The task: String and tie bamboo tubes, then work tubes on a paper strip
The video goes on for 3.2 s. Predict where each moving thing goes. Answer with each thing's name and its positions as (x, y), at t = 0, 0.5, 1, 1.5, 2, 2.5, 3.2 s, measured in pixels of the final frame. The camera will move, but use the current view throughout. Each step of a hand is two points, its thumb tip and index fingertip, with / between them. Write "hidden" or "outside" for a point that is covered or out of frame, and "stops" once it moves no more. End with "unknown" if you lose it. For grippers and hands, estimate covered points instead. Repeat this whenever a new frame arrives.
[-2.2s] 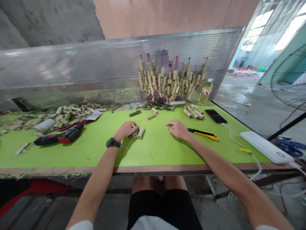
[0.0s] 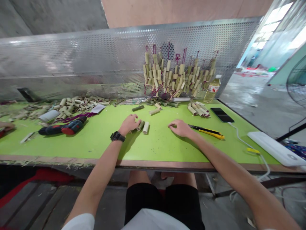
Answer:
thin dark green bamboo tube: hidden (135, 129) (135, 130) (138, 126) (135, 125) (138, 122) (139, 124)
right hand: (170, 127)/(167, 128) (180, 127)/(179, 121) (184, 127)/(181, 123) (185, 126)/(181, 122) (185, 124)/(181, 121) stops

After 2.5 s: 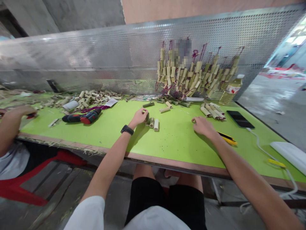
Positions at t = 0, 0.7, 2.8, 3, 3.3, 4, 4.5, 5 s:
white paper strip: (71, 105) (71, 105) hidden hidden (107, 88) (175, 123) stops
right hand: (196, 125)/(192, 122) (196, 124)/(192, 122) (141, 136)/(139, 129) (140, 135)/(139, 129) (141, 133)/(140, 126) (178, 120)/(175, 116) (176, 122)/(174, 117) (180, 124)/(179, 126)

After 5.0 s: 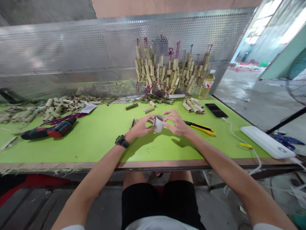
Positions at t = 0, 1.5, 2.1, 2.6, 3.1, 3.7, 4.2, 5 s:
black smartphone: (217, 111) (217, 111) (217, 111) (217, 111) (213, 107) (224, 97) (229, 95) (230, 93)
white paper strip: (158, 124) (162, 131) (162, 140) stops
left hand: (156, 127)/(158, 116) (165, 146)/(164, 143) (168, 147)/(165, 128) (167, 147)/(164, 130) (167, 147)/(164, 129) (167, 146)/(165, 130) stops
right hand: (163, 123)/(163, 124) (174, 121)/(169, 122) (167, 123)/(165, 121) (209, 114)/(218, 109) (208, 114)/(217, 111) (214, 107)/(231, 100) (215, 107)/(231, 94) (218, 104)/(241, 93)

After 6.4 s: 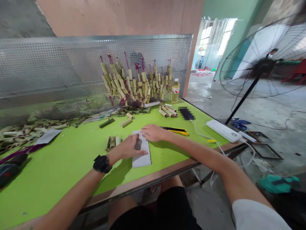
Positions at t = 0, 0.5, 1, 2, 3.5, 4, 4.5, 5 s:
black smartphone: (186, 113) (186, 113) (186, 113) (186, 113) (180, 105) (183, 101) (185, 99) (185, 99)
pale bamboo tube: (119, 141) (119, 143) (125, 136) stops
left hand: (147, 152)/(140, 142) (124, 148)/(123, 137) (139, 151)/(139, 142) (138, 151)/(140, 142) (137, 153)/(139, 141) stops
right hand: (142, 134)/(140, 134) (138, 145)/(138, 136) (158, 116)/(156, 115) (186, 119)/(190, 115) (179, 116)/(184, 100) (180, 112)/(187, 96) (181, 110)/(188, 94) (181, 110)/(189, 97)

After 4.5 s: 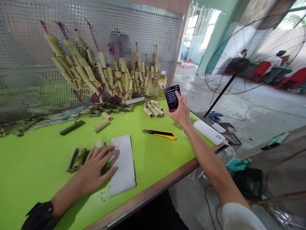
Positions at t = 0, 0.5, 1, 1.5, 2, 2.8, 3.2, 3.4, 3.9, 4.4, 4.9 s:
black smartphone: (173, 98) (174, 98) (174, 102) (172, 112) (173, 113) (173, 113) (173, 113) stops
pale bamboo tube: (100, 144) (100, 144) (100, 144) (100, 144) (100, 144) (100, 144) (100, 144) (100, 144) (100, 144) (99, 150) (117, 149)
right hand: (169, 110)/(176, 92) (168, 110)/(177, 95) (169, 111)/(178, 99) (169, 120)/(175, 112) (170, 122)/(175, 114) (171, 122)/(175, 114) (171, 122)/(175, 111) (172, 123)/(175, 110) (140, 138)/(138, 132) (122, 159)/(117, 151) (119, 156)/(117, 146)

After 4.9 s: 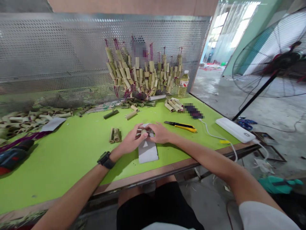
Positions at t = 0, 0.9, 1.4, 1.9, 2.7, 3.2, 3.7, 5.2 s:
pale bamboo tube: (144, 132) (147, 130) (146, 130) (148, 129) (148, 130) (153, 131) (149, 128) (147, 130)
left hand: (146, 132)/(145, 125) (147, 135)/(149, 131) (147, 134)/(147, 128) (145, 131)/(144, 128) (147, 134)/(146, 129) (148, 138)/(147, 133) (146, 133)/(147, 129) (147, 135)/(148, 128)
right hand: (145, 138)/(144, 131) (146, 135)/(145, 128) (146, 135)/(145, 131) (147, 131)/(144, 130) (150, 135)/(146, 129) (148, 135)/(145, 130) stops

